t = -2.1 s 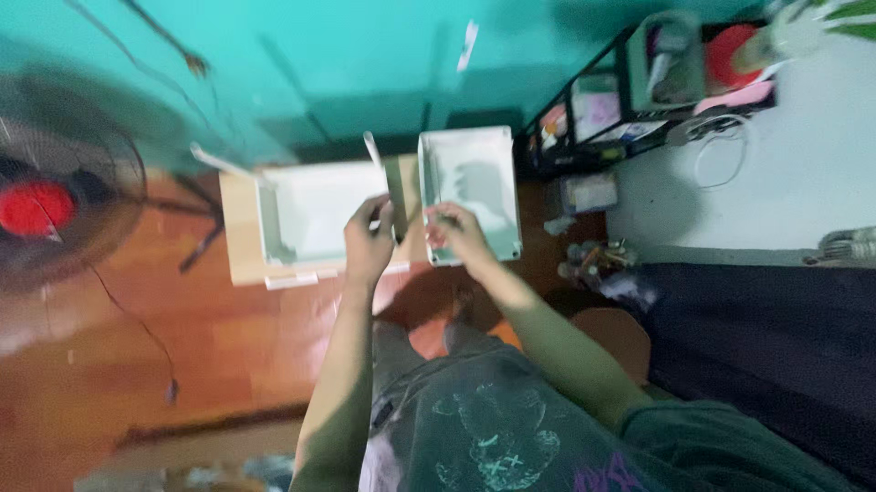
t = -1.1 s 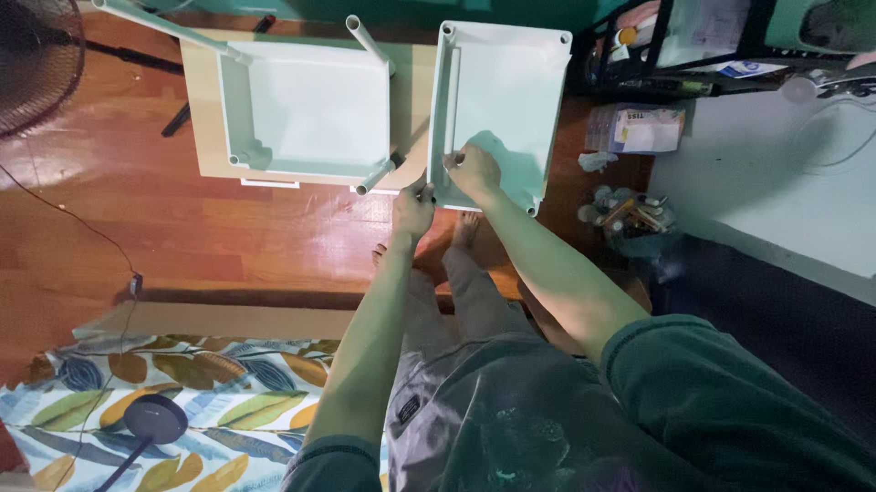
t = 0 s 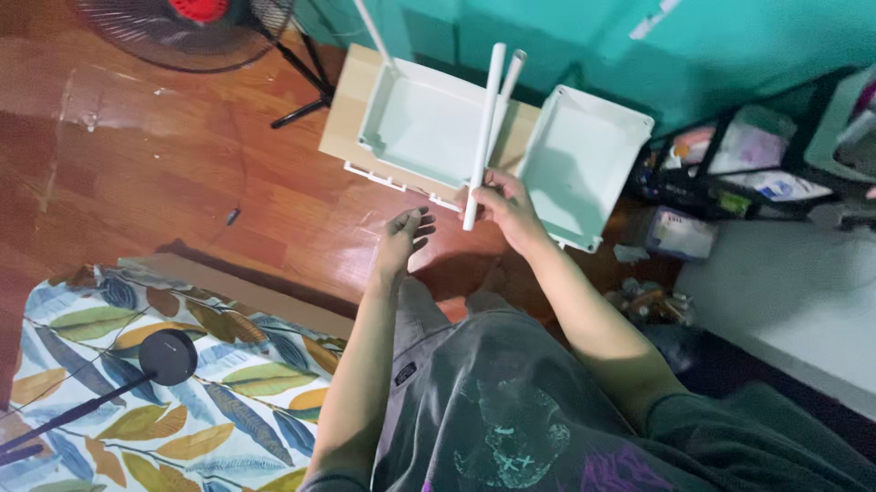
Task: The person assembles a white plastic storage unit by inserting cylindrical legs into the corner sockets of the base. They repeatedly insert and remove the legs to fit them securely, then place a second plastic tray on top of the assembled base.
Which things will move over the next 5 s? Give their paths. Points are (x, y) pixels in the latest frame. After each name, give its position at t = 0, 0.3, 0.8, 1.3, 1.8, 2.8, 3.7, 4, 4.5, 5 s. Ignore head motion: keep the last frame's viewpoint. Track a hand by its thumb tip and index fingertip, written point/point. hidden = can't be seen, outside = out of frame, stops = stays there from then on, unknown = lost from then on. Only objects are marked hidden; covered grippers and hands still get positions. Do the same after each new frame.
white plastic tube leg: (483, 137) (431, 141) (427, 132) (436, 132) (422, 133) (362, 131) (381, 131) (367, 141) (359, 131) (398, 128)
left hand: (417, 213)/(427, 209) (384, 211)/(396, 208) (363, 187)/(370, 186) (403, 173)/(368, 126) (394, 163)/(381, 133) (394, 169)/(386, 156) (388, 162)/(380, 140) (389, 161)/(383, 148) (388, 161)/(382, 147) (385, 159)/(384, 136)
right hand: (477, 191)/(471, 190) (429, 189)/(427, 192) (402, 172)/(409, 160) (399, 146)/(410, 138) (391, 140)/(398, 133) (335, 130)/(344, 139) (370, 106)/(363, 133) (338, 137)/(347, 148) (335, 113)/(343, 122) (384, 103)/(375, 128)

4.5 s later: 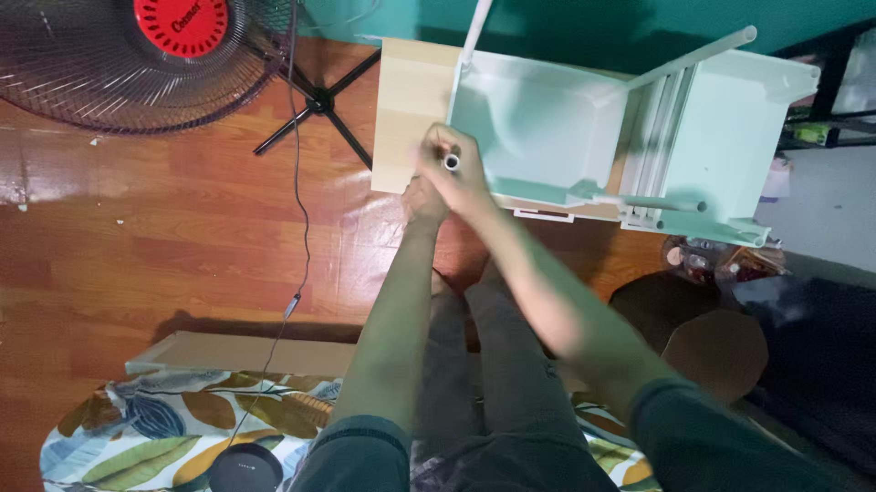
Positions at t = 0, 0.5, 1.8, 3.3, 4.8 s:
white plastic tube leg: (452, 163) (495, 146) (468, 154) (459, 176) (474, 158)
right hand: (418, 144)/(427, 153) (472, 115)/(461, 150) (443, 123)/(440, 159) (415, 185)/(430, 192) (453, 129)/(447, 161)

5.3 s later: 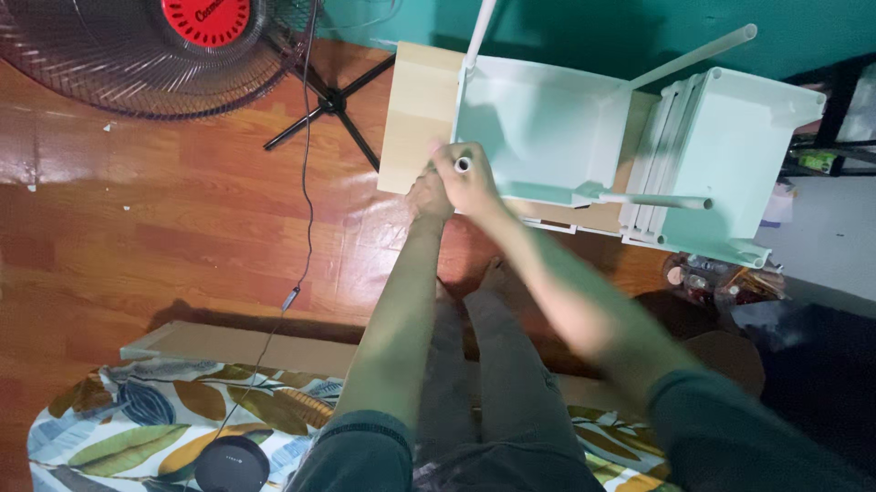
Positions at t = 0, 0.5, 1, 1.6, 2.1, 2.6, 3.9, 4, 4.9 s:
white plastic tray: (743, 163) (743, 163) (743, 163) (743, 163) (743, 163) (743, 163) (738, 149) (741, 151) outside
left hand: (457, 176)/(442, 162) (457, 177)/(447, 162) (456, 178)/(440, 159) (460, 178)/(442, 155) (468, 196)/(466, 190) (559, 231)/(561, 229) (640, 210)/(619, 199) (648, 207)/(621, 196) (779, 188)/(760, 171)
right hand: (435, 142)/(440, 171) (432, 175)/(440, 183) (440, 176)/(448, 180) (431, 132)/(447, 149) (495, 198)/(508, 177) (641, 239)/(629, 236) (731, 240)/(733, 233) (735, 234)/(739, 229) outside

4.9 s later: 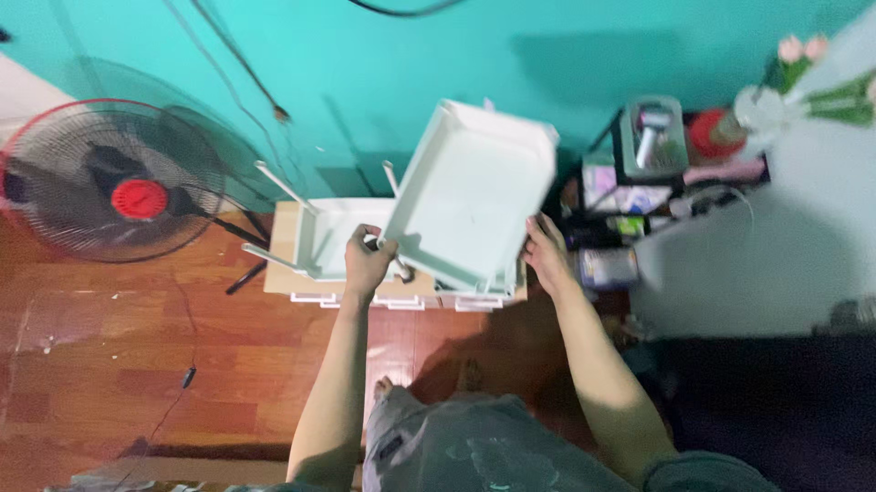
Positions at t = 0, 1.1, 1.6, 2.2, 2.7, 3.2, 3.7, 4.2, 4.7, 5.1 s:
white plastic tray: (472, 191) (306, 205) (318, 221) (331, 217) (328, 210) (332, 212) (338, 212) (338, 214) (346, 212) (314, 216)
left hand: (391, 243)/(381, 236) (227, 243)/(237, 225) (225, 240)/(248, 230) (251, 241)/(263, 227) (248, 241)/(258, 219) (251, 242)/(259, 223) (260, 243)/(270, 227) (259, 248)/(275, 245) (257, 242)/(247, 217) (365, 272)/(373, 260)
right hand: (529, 220)/(524, 210) (383, 242)/(383, 223) (385, 247)/(400, 233) (396, 245)/(396, 233) (397, 233)/(400, 228) (401, 237)/(404, 232) (402, 239)/(410, 233) (400, 239)/(408, 233) (428, 251)/(428, 240) (395, 265)/(403, 265)

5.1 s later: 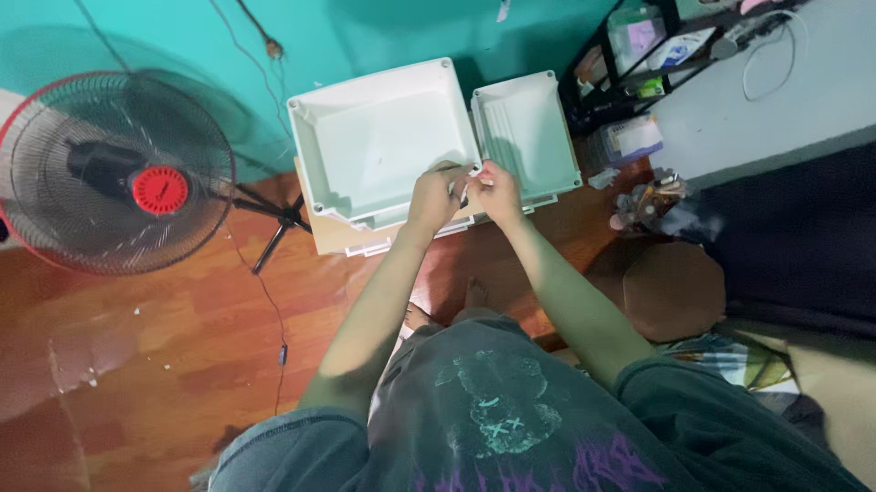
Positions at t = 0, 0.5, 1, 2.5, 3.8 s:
left hand: (465, 180)/(471, 166) (462, 182)/(472, 169) (456, 132)/(457, 118) (436, 87)/(435, 76) (309, 152)/(309, 132)
right hand: (471, 179)/(479, 176) (470, 181)/(475, 179) (488, 141)/(483, 123) (446, 91)/(438, 78) (304, 121)/(281, 105)

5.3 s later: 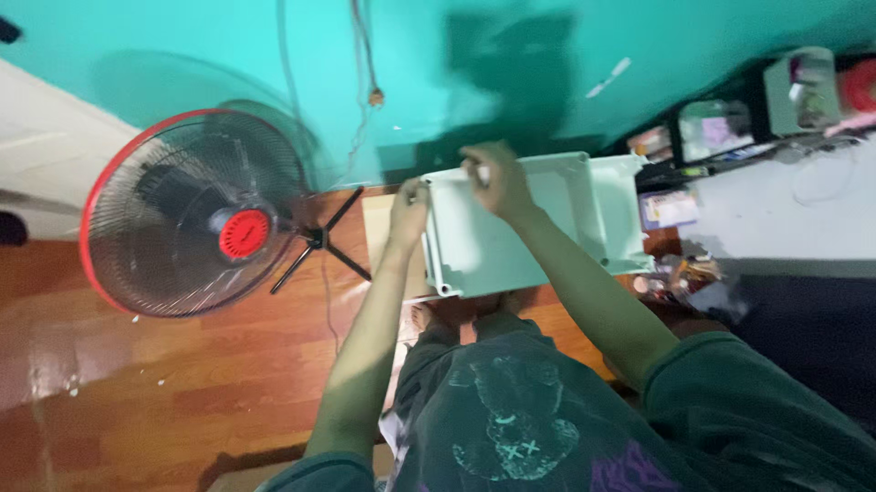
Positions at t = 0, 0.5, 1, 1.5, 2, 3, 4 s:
white plastic tray: (512, 225) (512, 225) (506, 226) (504, 222) (485, 217) (466, 207) (469, 210)
left hand: (424, 184)/(428, 180) (415, 177)/(412, 174) (411, 176)/(419, 187) (405, 173)/(414, 189) (413, 205)/(399, 205) (396, 231)/(396, 246) (450, 274)/(452, 273)
right hand: (468, 164)/(467, 152) (583, 155)/(555, 168) (570, 159)/(545, 174) (568, 155)/(545, 169) (552, 152)/(535, 169) (526, 217)/(544, 221) (553, 258)/(555, 247)

